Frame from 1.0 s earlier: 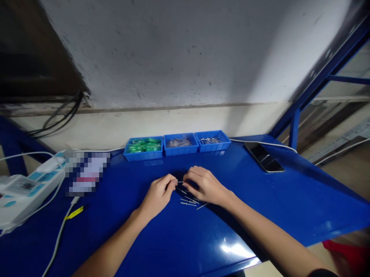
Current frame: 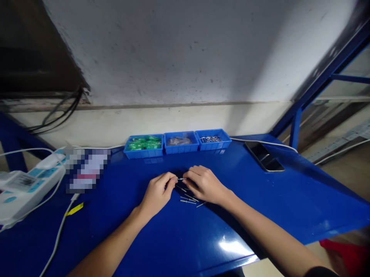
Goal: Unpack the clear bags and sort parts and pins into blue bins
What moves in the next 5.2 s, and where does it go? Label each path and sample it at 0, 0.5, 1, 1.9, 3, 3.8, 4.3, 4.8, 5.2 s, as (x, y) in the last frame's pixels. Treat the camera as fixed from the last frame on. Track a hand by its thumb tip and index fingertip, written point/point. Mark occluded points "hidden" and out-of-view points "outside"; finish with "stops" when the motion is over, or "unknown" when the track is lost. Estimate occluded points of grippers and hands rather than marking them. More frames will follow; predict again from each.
thin silver metal pin: hidden (185, 189) (180, 180) (184, 167) hidden hidden hidden hidden hidden
left hand: (174, 178)/(176, 183) (179, 186)/(180, 189) (173, 177)/(177, 177) (178, 166)/(179, 173) (193, 189)/(199, 181) (178, 188)/(181, 189) (177, 182)/(177, 190) (176, 181)/(176, 191) (178, 187)/(181, 185)
right hand: (185, 182)/(185, 181) (221, 147)/(223, 143) (184, 181)/(185, 180) (189, 168)/(188, 169) (212, 157)/(211, 155) (187, 192)/(185, 178) (189, 189)/(186, 188) (188, 188)/(189, 190) (190, 189)/(190, 198)

